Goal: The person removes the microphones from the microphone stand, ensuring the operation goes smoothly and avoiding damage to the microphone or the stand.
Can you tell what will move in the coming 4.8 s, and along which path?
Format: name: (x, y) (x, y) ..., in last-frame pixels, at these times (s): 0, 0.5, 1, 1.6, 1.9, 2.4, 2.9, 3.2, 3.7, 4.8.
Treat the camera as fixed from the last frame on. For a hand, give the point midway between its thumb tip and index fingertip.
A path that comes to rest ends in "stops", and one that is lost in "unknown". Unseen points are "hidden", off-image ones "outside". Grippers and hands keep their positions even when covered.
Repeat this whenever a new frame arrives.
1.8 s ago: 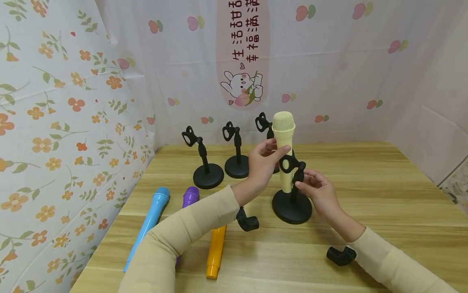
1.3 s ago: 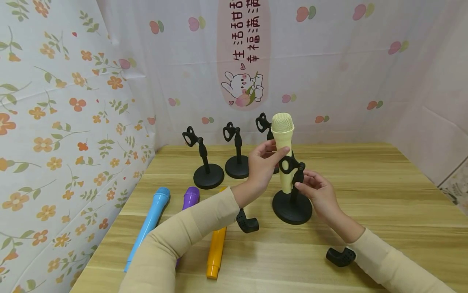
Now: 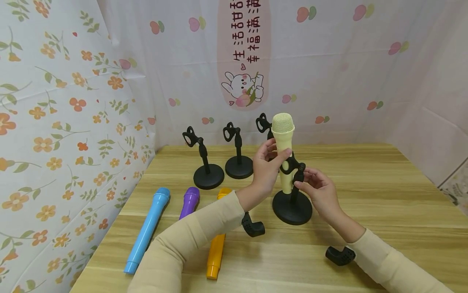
pale yellow microphone: (285, 154) (285, 155) (285, 154) (285, 153) (285, 151) (284, 149) (283, 144) (283, 143) (280, 140) (279, 136)
left hand: (288, 143) (288, 143) (288, 143) (288, 141) (288, 140) (288, 137) (284, 133) (283, 131) (280, 127) (278, 123)

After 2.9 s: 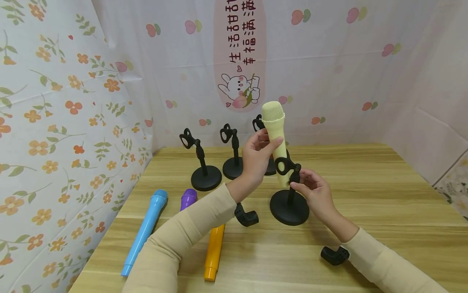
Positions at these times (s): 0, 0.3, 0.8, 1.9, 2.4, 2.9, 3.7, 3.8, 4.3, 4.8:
pale yellow microphone: (279, 145) (278, 144) (276, 141) (274, 137) (273, 134) (269, 131) (266, 127) (267, 127) (263, 125) (255, 122)
left hand: (280, 134) (279, 132) (276, 128) (274, 124) (273, 122) (269, 119) (264, 115) (264, 115) (259, 113) (248, 108)

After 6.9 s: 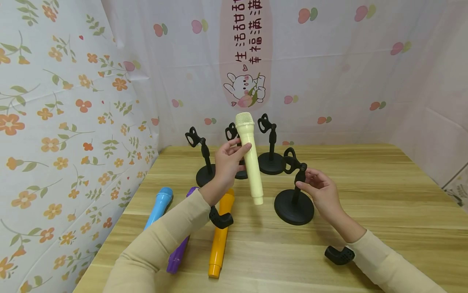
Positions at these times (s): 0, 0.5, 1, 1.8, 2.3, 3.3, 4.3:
pale yellow microphone: (251, 158) (252, 168) (254, 181) (256, 196) (259, 204) (265, 222) (266, 230)
black microphone stand: (297, 191) (297, 191) (298, 191) (306, 179) (311, 164) (313, 150) (311, 147)
left hand: (249, 141) (251, 150) (254, 163) (259, 178) (262, 186) (270, 202) (270, 210)
right hand: (302, 177) (302, 176) (302, 176) (312, 164) (317, 148) (317, 132) (315, 129)

